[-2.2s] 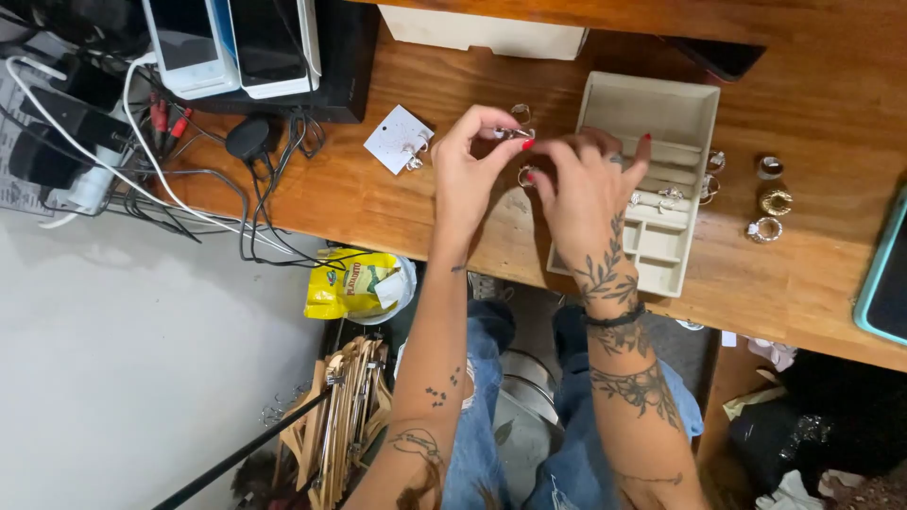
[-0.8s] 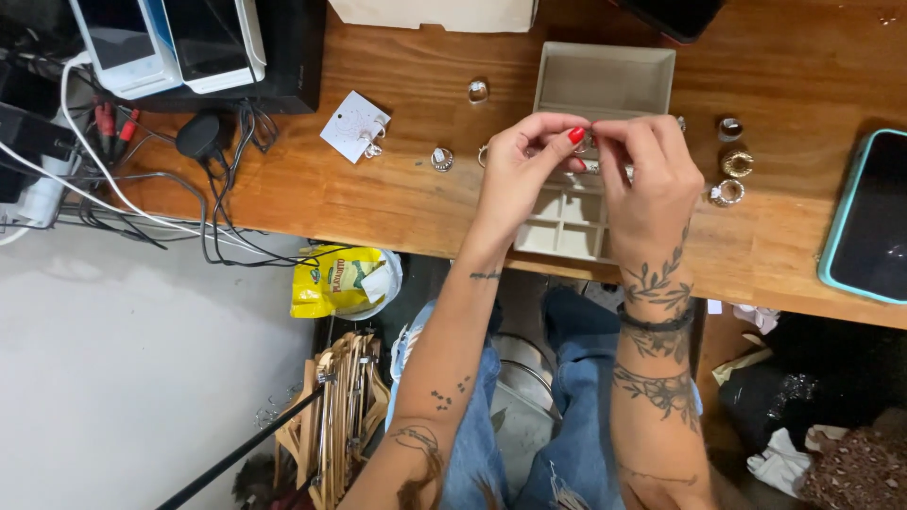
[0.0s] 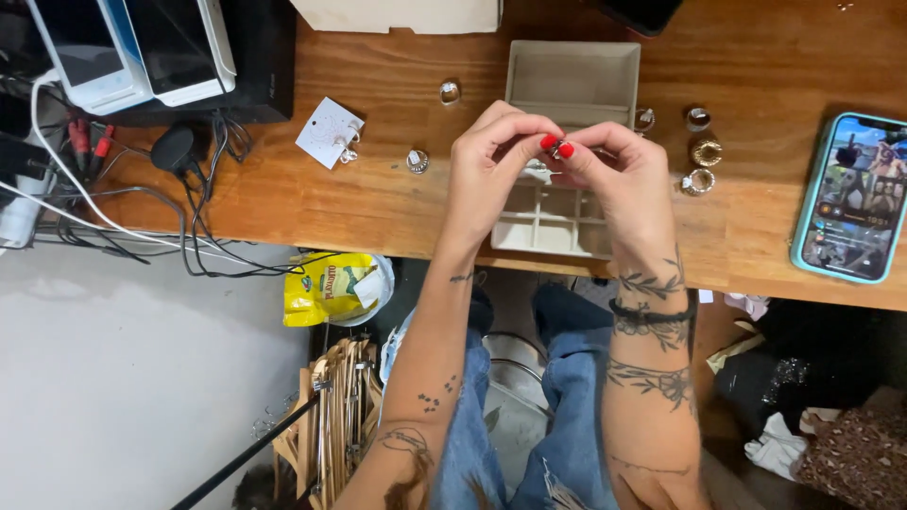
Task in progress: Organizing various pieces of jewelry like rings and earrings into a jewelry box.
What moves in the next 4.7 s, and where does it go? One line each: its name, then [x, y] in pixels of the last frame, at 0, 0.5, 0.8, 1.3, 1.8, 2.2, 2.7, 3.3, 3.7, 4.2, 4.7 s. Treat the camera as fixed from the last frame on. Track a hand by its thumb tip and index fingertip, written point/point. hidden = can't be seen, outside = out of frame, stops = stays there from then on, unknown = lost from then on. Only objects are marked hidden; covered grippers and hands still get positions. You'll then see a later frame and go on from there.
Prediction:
thin silver ring: [557, 147] [564, 150] [588, 148] [614, 129] [544, 144] [541, 148] [553, 151] [554, 144] stops
slim silver ring: [551, 147] [559, 149] [563, 163] [469, 94] [498, 97] [513, 105] [518, 110] [445, 124] [444, 114] stops
round silver ring: [461, 152] [461, 152] [461, 152] [461, 152] [461, 152] [461, 152] [461, 152] [461, 152] [461, 152] [477, 145] [492, 137]
left hand: [553, 133]/[561, 127] [559, 135]/[566, 133] [564, 156]/[581, 122] [467, 108]/[467, 84] [497, 107]/[497, 95] [513, 113]/[512, 102] [520, 115]/[519, 109] [444, 125]/[444, 121] [465, 149]/[447, 128] [477, 147]/[464, 141] [492, 141]/[481, 137]
right hand: [561, 143]/[561, 138] [562, 154]/[576, 156] [575, 163]/[594, 155] [630, 115]/[621, 110] [557, 138]/[551, 135] [555, 143]/[554, 144] [570, 145]/[570, 152] [657, 108]/[651, 106] [803, 105]/[797, 99] [703, 123]/[700, 113] [664, 128]/[654, 104]

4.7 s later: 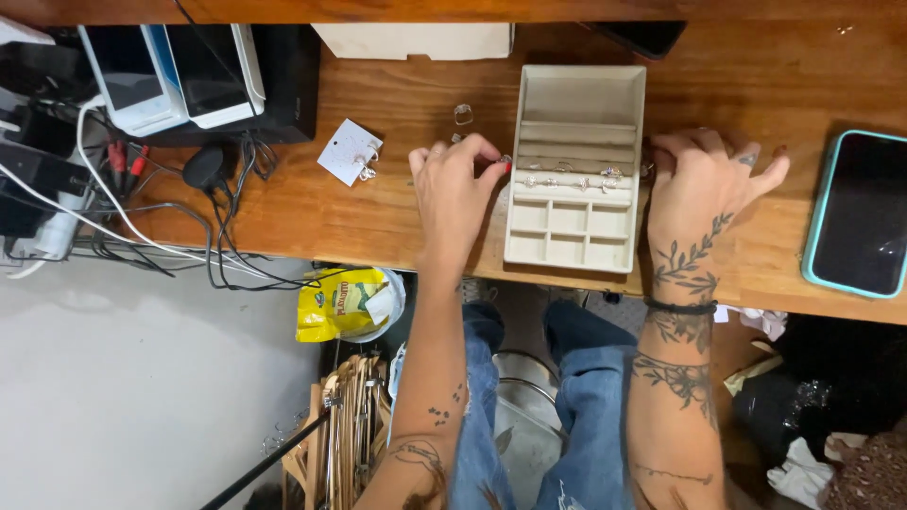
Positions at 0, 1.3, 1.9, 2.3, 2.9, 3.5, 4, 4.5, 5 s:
left hand: [505, 165]/[494, 161] [482, 151]/[482, 138] [511, 149]/[510, 141] [517, 151]/[517, 145] [521, 152]/[520, 146] stops
right hand: [671, 153]/[661, 130] [657, 137]/[660, 123] [600, 139]/[598, 126] [603, 143]/[597, 126] [606, 139]/[600, 125] [605, 144]/[597, 129] [602, 147]/[593, 132] stops

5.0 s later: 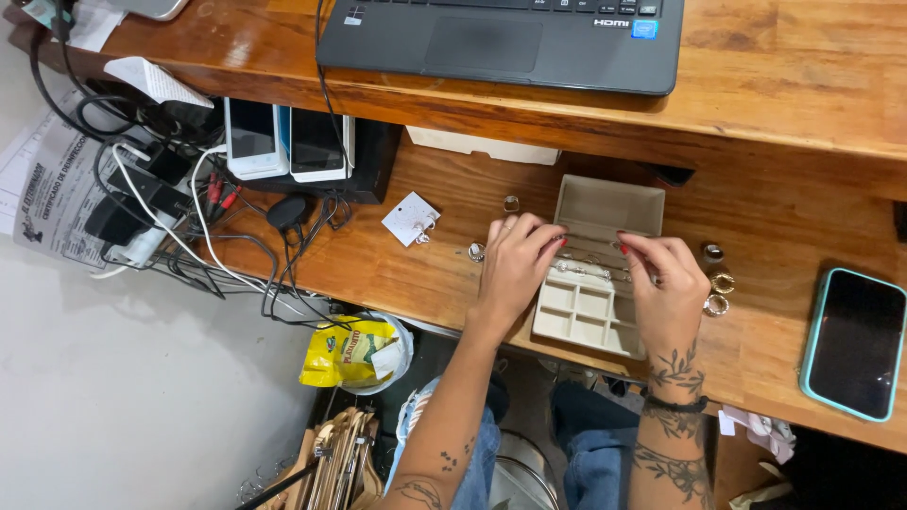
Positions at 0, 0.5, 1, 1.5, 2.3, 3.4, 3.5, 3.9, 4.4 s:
wide dark silver ring: [713, 254] [713, 254] [713, 254] [713, 254] hidden hidden hidden hidden [694, 252]
small silver ring: [616, 244] [626, 241] [611, 250] [609, 264] hidden hidden hidden hidden hidden
left hand: [562, 242]/[561, 236] [560, 241]/[559, 234] [567, 233]/[571, 226] [589, 243]/[593, 237] [517, 232]/[523, 224] [532, 241]/[531, 228] [531, 240]/[533, 230] [533, 232]/[536, 224] [522, 230]/[506, 214]
right hand: [629, 247]/[621, 235] [636, 247]/[631, 234] [623, 253]/[620, 243] [619, 268]/[615, 264] [677, 277]/[675, 250] [679, 272]/[681, 251] [683, 268]/[685, 251] [685, 258]/[689, 237] [686, 257]/[692, 237]

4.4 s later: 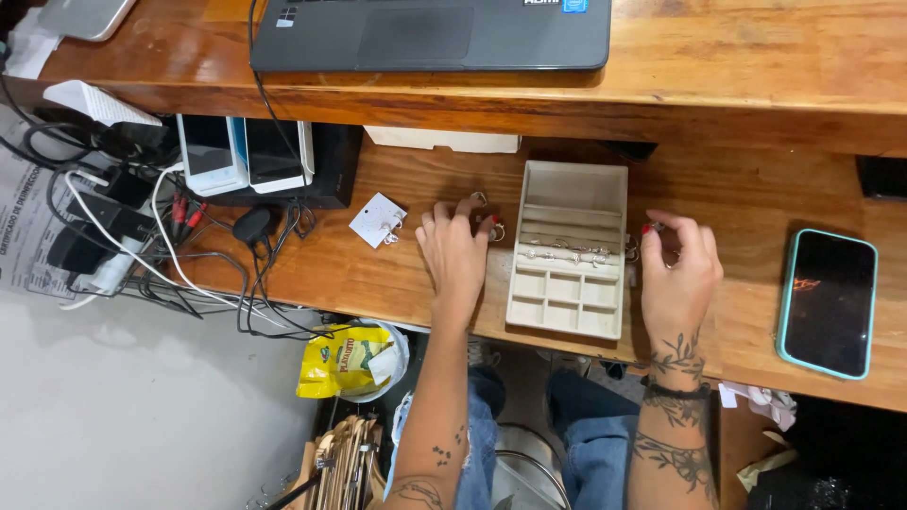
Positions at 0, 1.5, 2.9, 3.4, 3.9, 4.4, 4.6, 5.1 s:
wide dark silver ring: [658, 227] [648, 231] [636, 229] [626, 226] [628, 207] [607, 224] hidden hidden
wide silver band ring: [478, 198] hidden [490, 217] [516, 199] [556, 182] [546, 215] hidden hidden
left hand: [492, 221]/[474, 206] [499, 226]/[488, 221] [500, 218]/[492, 214] [527, 205]/[525, 188] [553, 185]/[555, 171] [546, 220]/[553, 211] [538, 227]/[547, 220] [541, 221]/[548, 222]
right hand: [654, 232]/[657, 212] [645, 240]/[663, 207] [632, 235]/[640, 218] [620, 231]/[640, 209] [617, 212]/[659, 187] [604, 228]/[608, 214] [597, 232]/[598, 220] [594, 229]/[592, 220]

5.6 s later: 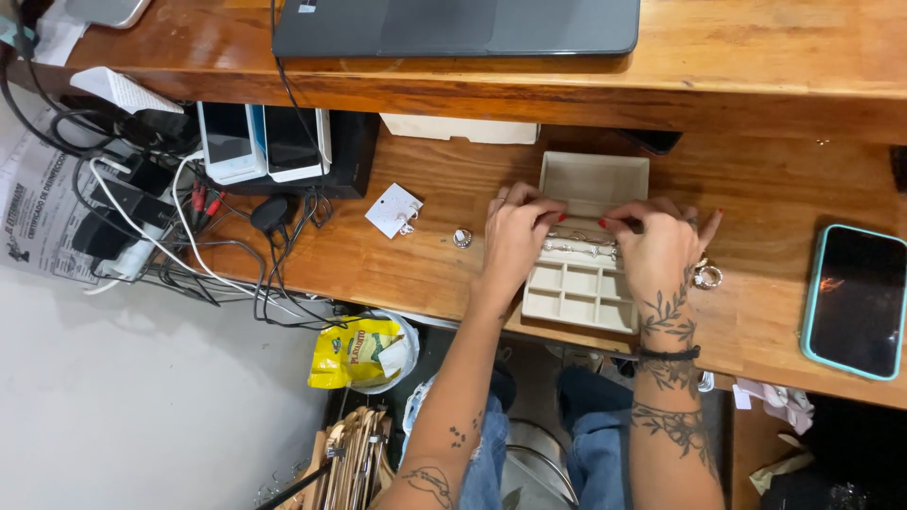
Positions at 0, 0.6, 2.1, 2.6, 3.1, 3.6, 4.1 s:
silver ring with large stone: [709, 278] [709, 278] [709, 278] [709, 278] [695, 273] [663, 199] [632, 216]
ornate silver ring: [461, 238] [457, 232] [510, 205] [510, 206] [510, 204] [560, 182] [585, 213]
left hand: [556, 215]/[563, 211] [473, 237]/[457, 214] [509, 214]/[512, 194] [510, 214]/[514, 195] [509, 213]/[513, 194] [560, 188]/[565, 175] [584, 217]/[585, 212]
right hand: [607, 218]/[607, 212] [664, 266]/[670, 234] [694, 245]/[679, 216] [680, 277]/[700, 245] [677, 276]/[688, 260] [652, 209]/[690, 186] [629, 219]/[639, 204]

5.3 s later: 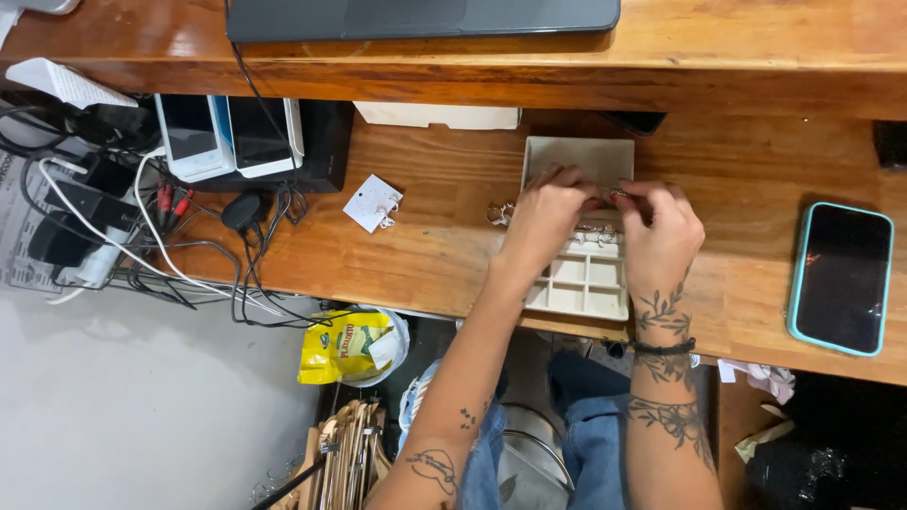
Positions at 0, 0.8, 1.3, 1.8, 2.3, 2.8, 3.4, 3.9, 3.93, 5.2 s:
chunky gold ring: hidden hidden hidden hidden [659, 228] [669, 218] [670, 211] [622, 238] [614, 248] hidden
silver ring with large stone: [616, 195] hidden hidden [583, 202] stops
left hand: [578, 207]/[597, 200] [570, 208]/[592, 199] [574, 209]/[591, 202] [546, 198]/[552, 180] [462, 212]/[461, 182] [493, 220]/[516, 198] [510, 231]/[514, 208] [505, 219]/[512, 209] stops
right hand: [618, 196]/[626, 184] [613, 210]/[605, 200] [622, 216]/[614, 196] [665, 213]/[660, 187] [654, 238]/[661, 211] [663, 228]/[670, 200] [659, 218]/[674, 198] [610, 252]/[618, 222] [602, 261]/[606, 232] [560, 291]/[561, 269]

